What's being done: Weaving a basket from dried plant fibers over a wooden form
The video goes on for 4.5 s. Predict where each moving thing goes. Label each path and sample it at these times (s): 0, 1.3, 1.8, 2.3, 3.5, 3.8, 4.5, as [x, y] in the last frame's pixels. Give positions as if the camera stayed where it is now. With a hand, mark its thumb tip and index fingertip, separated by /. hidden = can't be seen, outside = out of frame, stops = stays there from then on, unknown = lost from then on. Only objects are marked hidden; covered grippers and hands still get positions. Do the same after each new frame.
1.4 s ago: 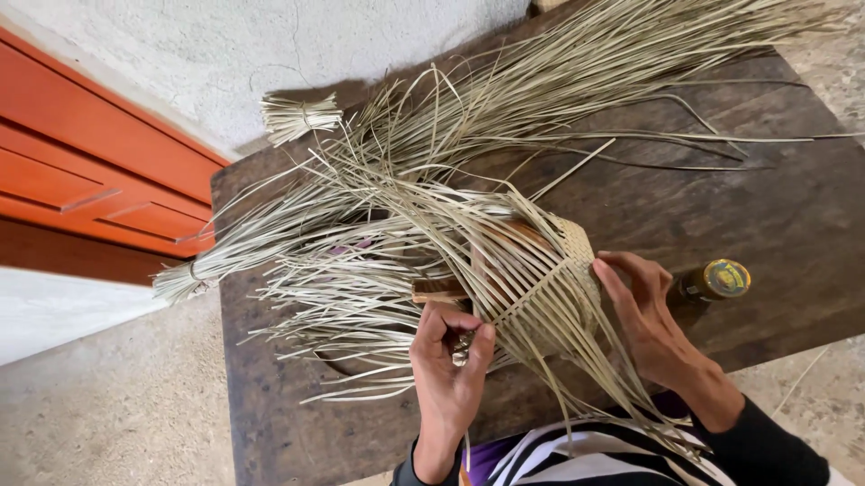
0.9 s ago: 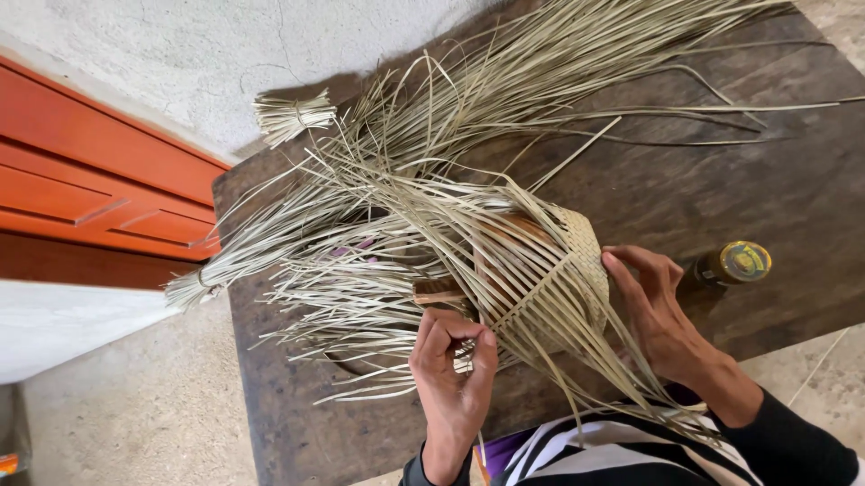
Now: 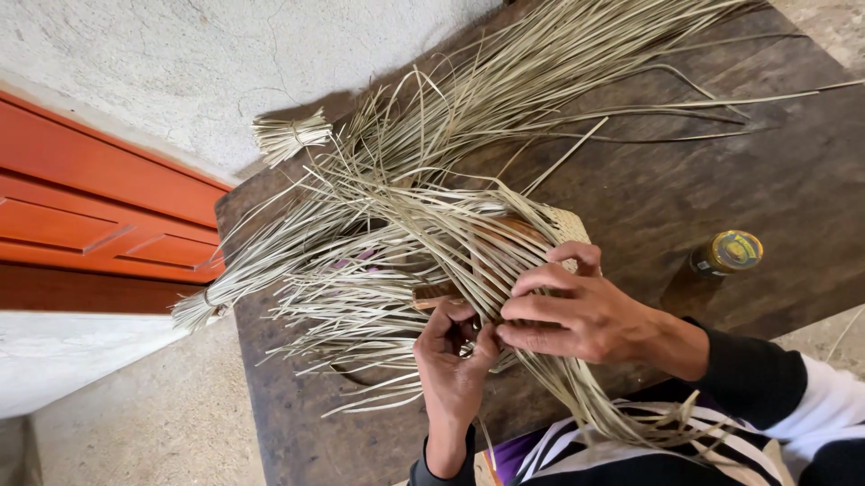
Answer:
left hand: [491, 329]/[478, 325] [488, 334]/[473, 342] [486, 321]/[478, 322] [461, 322]/[471, 332] [462, 319]/[465, 321] [463, 320]/[466, 312] [466, 313]/[467, 332]
right hand: [509, 336]/[501, 329] [557, 315]/[550, 236] [533, 268]/[556, 223] [581, 213]/[563, 199] [574, 255]/[551, 208] [560, 244]/[556, 211] [583, 232]/[553, 210]

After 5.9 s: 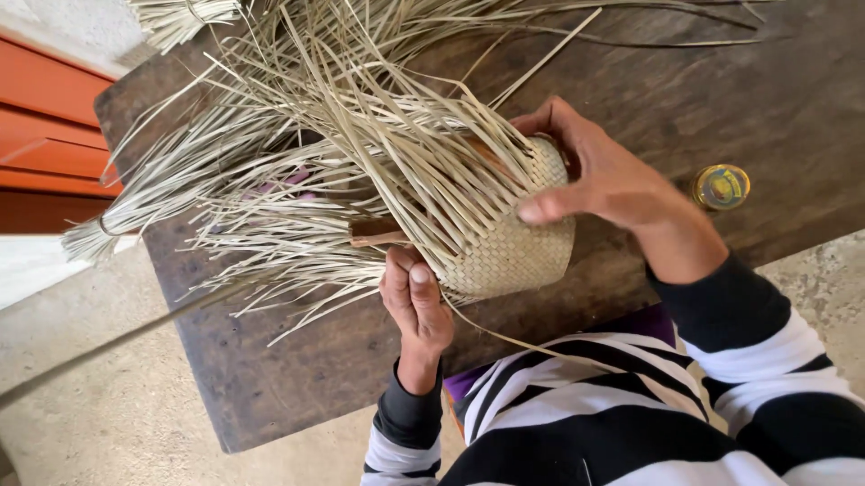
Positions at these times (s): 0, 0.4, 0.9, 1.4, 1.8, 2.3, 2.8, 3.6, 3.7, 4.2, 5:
partly woven straw basket on wooden form: [489, 219] [490, 221] [484, 221] [468, 252] [457, 253] [430, 269] [423, 275] [431, 264] [438, 267] [472, 256] [442, 271]
left hand: [413, 275]/[425, 288] [415, 275]/[427, 288] [416, 274]/[422, 292] [402, 295]/[420, 299] [406, 285]/[425, 287] [412, 281]/[431, 271] [402, 287]/[413, 264] [423, 271]/[440, 266] [418, 272]/[430, 266] [408, 279]/[415, 268] [443, 290]/[426, 282]
right hand: [524, 223]/[515, 141] [513, 214]/[516, 141] [508, 240]/[515, 143] [441, 367]/[470, 336] [449, 290]/[457, 297] [418, 298]/[412, 298] [415, 300]/[409, 298] [418, 308]/[412, 309] [429, 319]/[439, 321] [480, 325]/[488, 321] [644, 313]/[664, 311]

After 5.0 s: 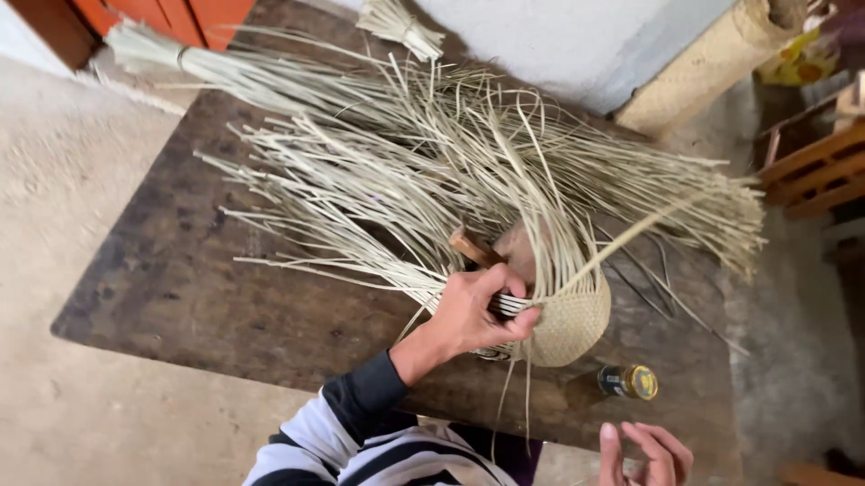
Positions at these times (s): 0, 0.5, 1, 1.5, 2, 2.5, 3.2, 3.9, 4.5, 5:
partly woven straw basket on wooden form: [543, 296] [499, 278] [503, 282] [533, 300] [554, 291] [586, 288] [600, 283] [568, 288] [575, 291] [595, 293]
left hand: [534, 308]/[518, 297] [485, 285]/[482, 293] [351, 242]/[336, 249] [456, 321]/[459, 321] [507, 248]/[500, 289] [532, 285]/[541, 272] [573, 287]/[553, 265] [580, 282]/[537, 271] [576, 289]/[543, 246] [579, 286]/[559, 242]
right hand: [601, 422]/[619, 425] [491, 323]/[505, 322] [491, 326]/[504, 322] [503, 329]/[515, 329] [517, 326]/[524, 328] [549, 323]/[545, 332] [571, 331]/[558, 332] [600, 262]/[589, 259] [591, 221]/[594, 254] [588, 254]/[604, 257]

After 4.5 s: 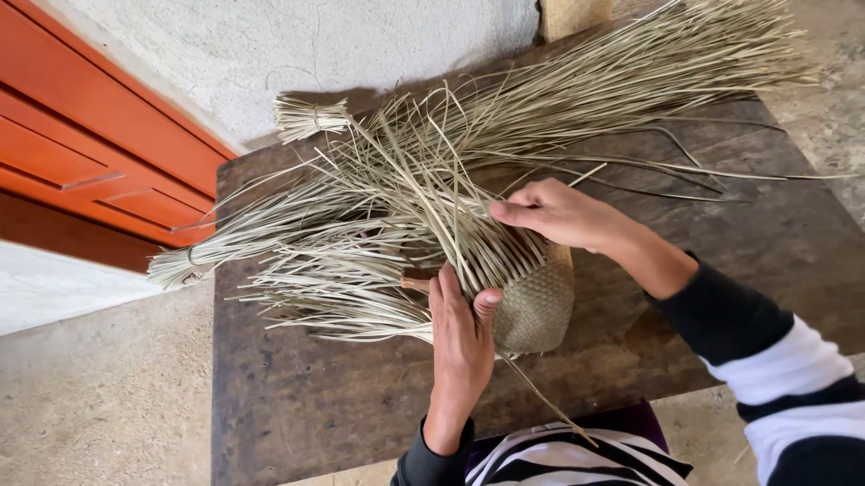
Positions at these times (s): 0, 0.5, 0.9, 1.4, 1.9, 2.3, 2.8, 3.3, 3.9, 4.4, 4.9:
partly woven straw basket on wooden form: [511, 286] [505, 292] [491, 302] [495, 307] [487, 310] [476, 324] [484, 308] [493, 294] [497, 276] [504, 276] [508, 279]
left hand: [492, 295]/[461, 262] [489, 294]/[463, 256] [479, 304]/[456, 265] [473, 314]/[469, 286] [474, 314]/[468, 281] [469, 316]/[463, 298] [458, 316]/[464, 291] [459, 310]/[467, 293] [466, 311]/[467, 300] [465, 303]/[467, 300] [471, 301]/[467, 298]
right hand: [490, 213]/[523, 233] [459, 273]/[491, 257] [463, 330]/[439, 265] [454, 334]/[452, 275] [466, 310]/[462, 279] [460, 314]/[448, 276] unknown

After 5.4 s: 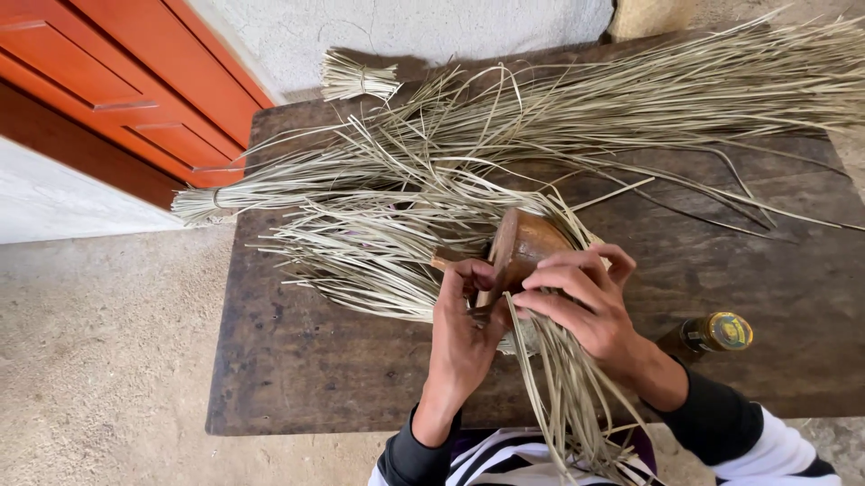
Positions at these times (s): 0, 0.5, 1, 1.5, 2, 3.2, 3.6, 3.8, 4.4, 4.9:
partly woven straw basket on wooden form: [541, 283] [549, 285] [555, 284] [562, 287] [564, 284] [575, 291] [571, 288] [575, 289] [590, 290] [595, 293]
left hand: [498, 301]/[493, 282] [503, 300]/[498, 272] [502, 303]/[501, 266] [521, 294]/[515, 256] [526, 300]/[512, 253] [543, 287]/[539, 241] [517, 321]/[518, 242] [531, 305]/[539, 236] [563, 292]/[559, 229] [566, 271]/[550, 232]
right hand: [517, 315]/[517, 295] [527, 314]/[527, 311] [536, 301]/[535, 301] [541, 318]/[542, 311] [532, 276]/[530, 245] [564, 310]/[568, 313] [574, 277]/[559, 263] [578, 291]/[573, 294] [568, 257]/[565, 261] [609, 294]/[595, 291]

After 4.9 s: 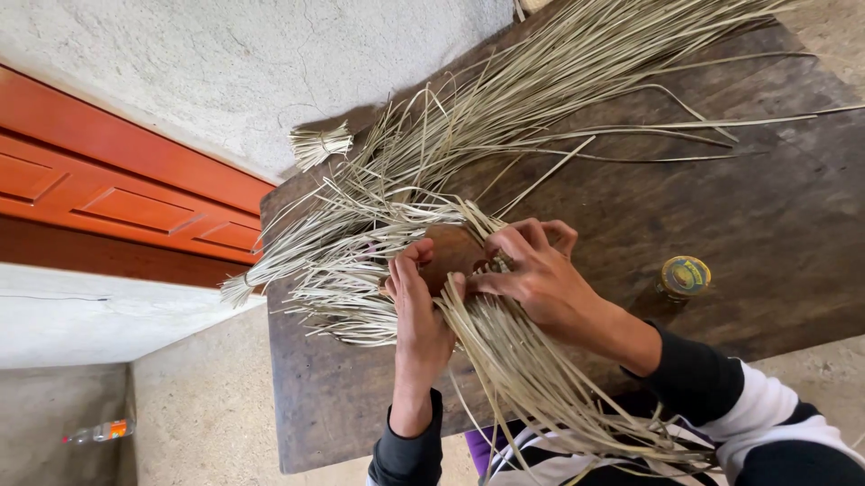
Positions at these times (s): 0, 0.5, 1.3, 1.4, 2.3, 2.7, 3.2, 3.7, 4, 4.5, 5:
partly woven straw basket on wooden form: [481, 289] [482, 285] [489, 283] [489, 284] [493, 285] [495, 284] [484, 287] [474, 286] [471, 283] [467, 275] [462, 280]
left hand: [454, 276]/[431, 246] [442, 301]/[449, 248] [457, 301]/[459, 264] [457, 302]/[458, 263] [472, 293]/[472, 273] [462, 303]/[470, 274] [467, 296]/[482, 268] [461, 296]/[480, 266] [457, 295]/[476, 267] [441, 290]/[474, 266] [467, 265]/[489, 262]
right hand: [481, 289]/[482, 287] [467, 259]/[467, 246] [468, 255]/[482, 257] [473, 252]/[483, 258] [488, 269]/[490, 270] [493, 260]/[495, 258] [504, 278]/[504, 270] [487, 261]/[477, 259] [488, 273]/[493, 263] [467, 251]/[474, 249] [487, 295]/[497, 296]

